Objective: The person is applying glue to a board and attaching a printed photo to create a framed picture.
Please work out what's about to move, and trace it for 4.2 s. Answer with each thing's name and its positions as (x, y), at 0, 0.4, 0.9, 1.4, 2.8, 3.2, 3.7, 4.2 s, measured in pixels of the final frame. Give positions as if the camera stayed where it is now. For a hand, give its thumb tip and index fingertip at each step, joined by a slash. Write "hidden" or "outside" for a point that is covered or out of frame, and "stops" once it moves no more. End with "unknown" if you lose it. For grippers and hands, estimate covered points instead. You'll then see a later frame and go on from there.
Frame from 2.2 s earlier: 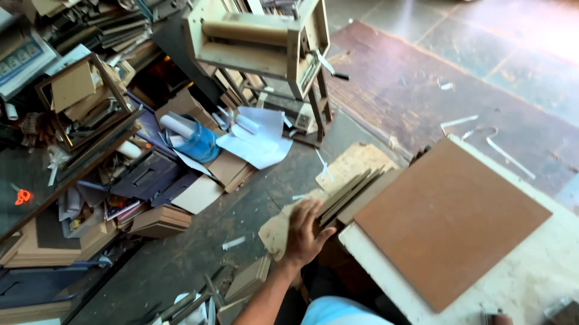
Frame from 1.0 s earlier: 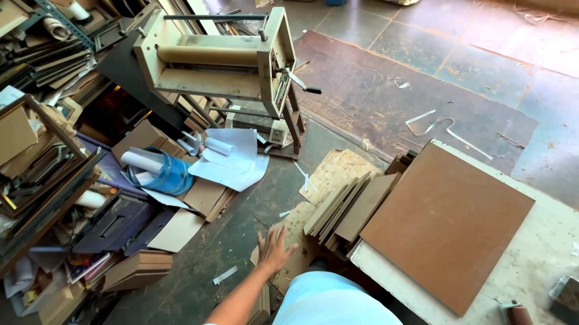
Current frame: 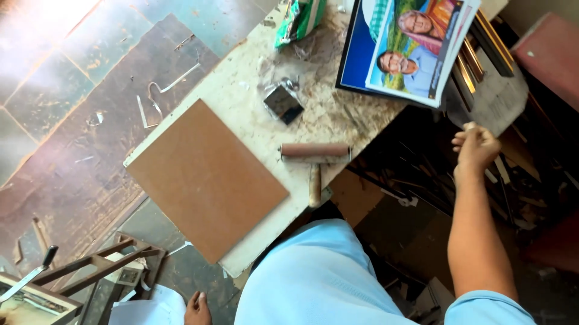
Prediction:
blue portrait photo of a man: (360, 45) (360, 45) (373, 59) (380, 42) (182, 288) (226, 208) (231, 194) (229, 188)
left hand: (202, 292)/(197, 291) (270, 219)/(273, 215) (361, 98)/(358, 106) (358, 23)/(354, 29) (81, 272)/(91, 260) (193, 139)/(193, 139) (221, 121)/(219, 122) (229, 116)/(225, 120)
right hand: (470, 125)/(464, 127) (493, 61)/(483, 63) (439, 159)/(432, 162) (389, 138)/(385, 135) (300, 210)/(293, 204) (315, 211)/(313, 206) (321, 208)/(325, 201) (324, 207)/(325, 206)

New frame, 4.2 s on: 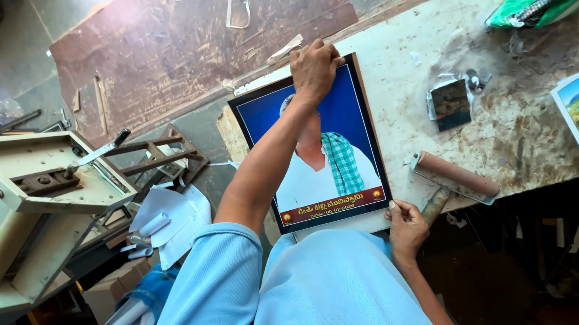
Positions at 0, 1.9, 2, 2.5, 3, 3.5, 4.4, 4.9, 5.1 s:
blue portrait photo of a man: (312, 144) (324, 136) (321, 132) (321, 127) (322, 124) (324, 120) (328, 125) (324, 123) (320, 117)
hand roller with wooden handle: (454, 180) (454, 180) (454, 180) (454, 180) (454, 180) (454, 180) (456, 182) (377, 196) (364, 176)
right hand: (393, 203)/(393, 201) (400, 197)/(402, 194) (402, 195)/(403, 192) (400, 184)/(402, 182) (404, 180)/(406, 178) (405, 172)/(407, 170) (457, 185)/(441, 183) (377, 172)/(373, 163) (366, 147)/(371, 151)

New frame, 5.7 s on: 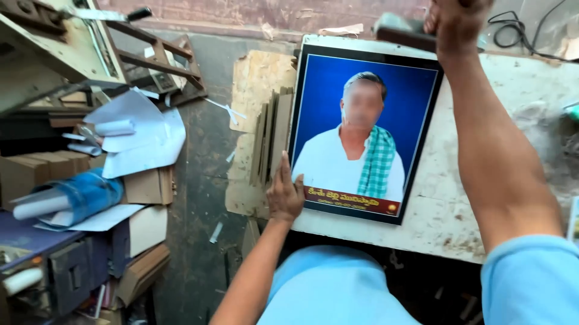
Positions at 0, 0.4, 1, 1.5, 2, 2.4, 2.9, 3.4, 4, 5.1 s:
blue portrait photo of a man: (362, 134) (357, 138) (360, 142) (364, 140) (360, 135) (361, 136) (370, 139) (386, 160) (370, 154) (365, 135)
hand roller with wooden handle: (421, 32) (377, 204) (362, 210) (386, 83) (352, 167) (352, 160) (351, 150) (387, 222) (345, 193) (450, 54)
left hand: (300, 172)/(282, 150) (299, 176)/(280, 154) (303, 182)/(287, 157) (304, 185)/(290, 161) (295, 181)/(291, 159) (295, 180)/(290, 158) (287, 175)/(279, 157) (321, 186)/(305, 161) (286, 189)/(280, 164) (306, 180)/(292, 158)
right hand: outside/(442, 8) (389, 186)/(386, 188) (355, 200)/(355, 203) (378, 66)/(384, 65) (351, 139)/(346, 143) unknown

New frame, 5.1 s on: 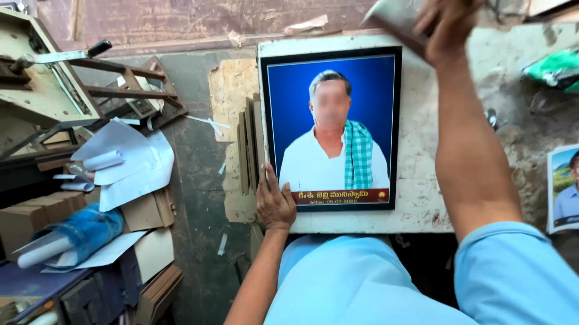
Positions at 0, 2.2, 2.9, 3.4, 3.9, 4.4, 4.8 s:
blue portrait photo of a man: (331, 129) outside outside outside outside hidden hidden
hand roller with wooden handle: (407, 27) hidden hidden (349, 134) (349, 134) (349, 134) hidden
left hand: (286, 181)/(267, 163) (497, 187)/(491, 184) outside outside (391, 269)/(383, 265) (270, 272)/(273, 275) (216, 296)/(218, 293)
right hand: outside/(446, 2) outside outside unknown

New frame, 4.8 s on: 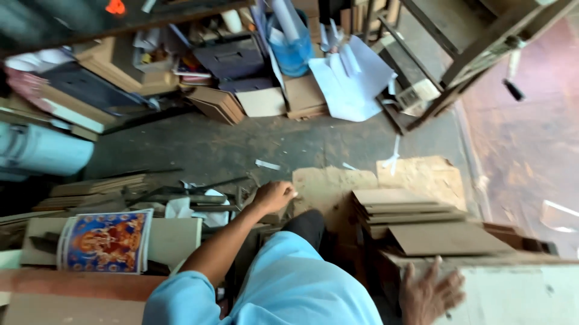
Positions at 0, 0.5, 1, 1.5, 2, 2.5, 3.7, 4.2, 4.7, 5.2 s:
stack of small brown boards: hidden hidden hidden outside outside outside (342, 23) (389, 218) (386, 300) outside
left hand: (296, 192)/(293, 190) (225, 70)/(224, 74) (197, 39)/(186, 59) (200, 65)/(197, 87) (210, 57)/(207, 79) (207, 57)/(204, 78) (225, 60)/(215, 78) (279, 101)/(279, 97) (410, 248)/(438, 246) outside

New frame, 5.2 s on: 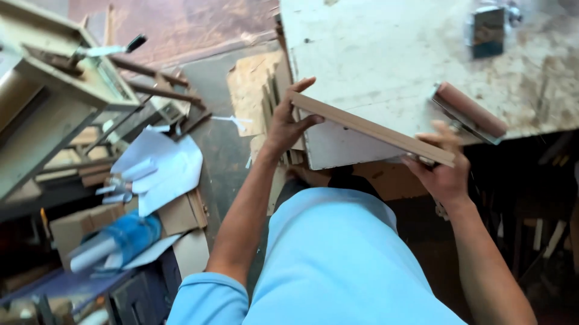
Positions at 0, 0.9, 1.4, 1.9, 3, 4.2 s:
hand roller with wooden handle: (468, 113) (468, 113) (468, 113) (468, 113) (469, 100) (495, 92)
stack of small brown boards: (371, 131) (351, 85) (336, 86) (340, 84) (338, 84) (342, 82)
left hand: (324, 123)/(313, 84) (305, 117)/(293, 107) (310, 121)/(300, 117) (314, 123)/(302, 115) (342, 155)/(311, 119) (325, 108)/(299, 94)
right hand: (404, 156)/(422, 137) (378, 110)/(389, 104) (373, 150)/(367, 109) (377, 144)/(372, 107) (430, 134)/(438, 127) (402, 86)/(403, 59)

